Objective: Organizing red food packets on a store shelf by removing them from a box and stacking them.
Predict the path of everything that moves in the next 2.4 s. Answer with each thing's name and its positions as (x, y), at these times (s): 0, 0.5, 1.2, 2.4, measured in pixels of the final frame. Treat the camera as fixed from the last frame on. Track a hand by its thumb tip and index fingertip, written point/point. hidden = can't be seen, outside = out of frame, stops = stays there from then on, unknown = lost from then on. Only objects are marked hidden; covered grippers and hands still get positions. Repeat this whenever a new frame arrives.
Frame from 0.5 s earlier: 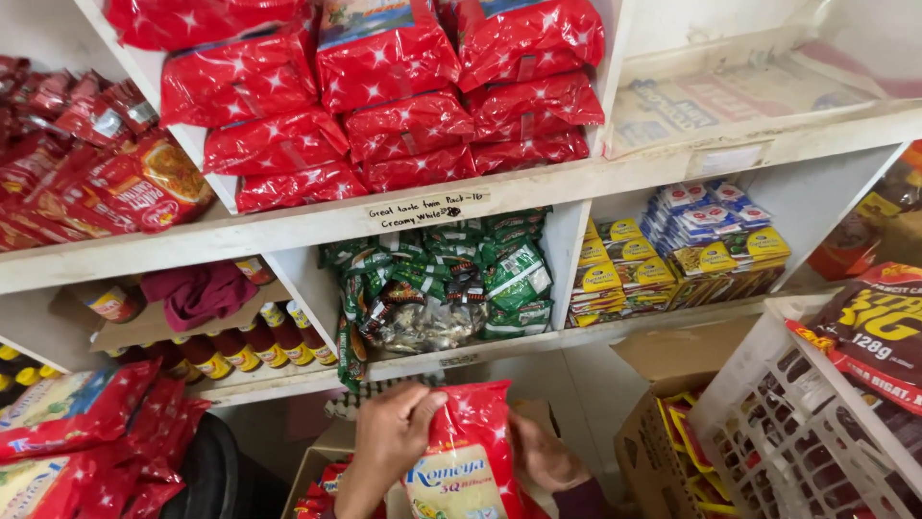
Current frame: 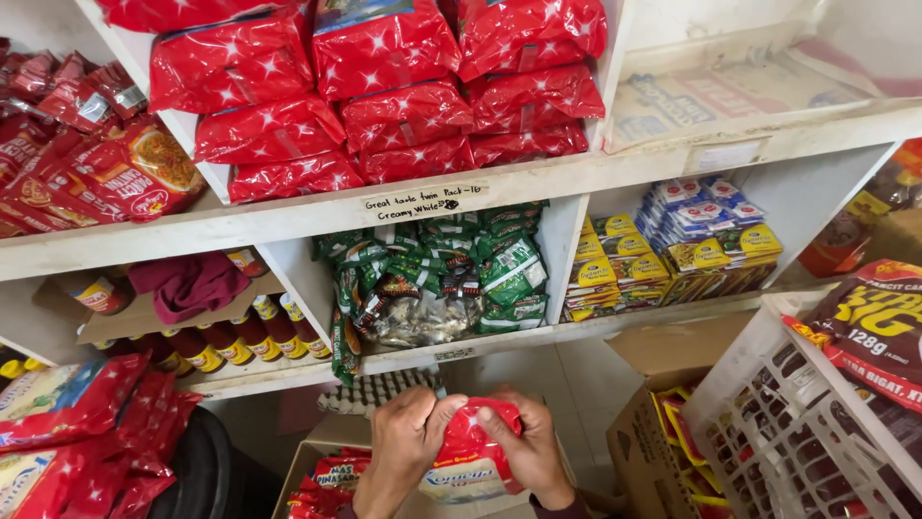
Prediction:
red Romeya noodle packet: (470, 454) (472, 454) (475, 460) (431, 455)
left hand: (460, 397)/(430, 417) (457, 381)/(436, 396) (443, 396)/(418, 393) (402, 430)/(404, 425)
right hand: (484, 413)/(476, 410) (491, 408)/(490, 423) (510, 396)/(502, 408) (516, 383)/(514, 385)

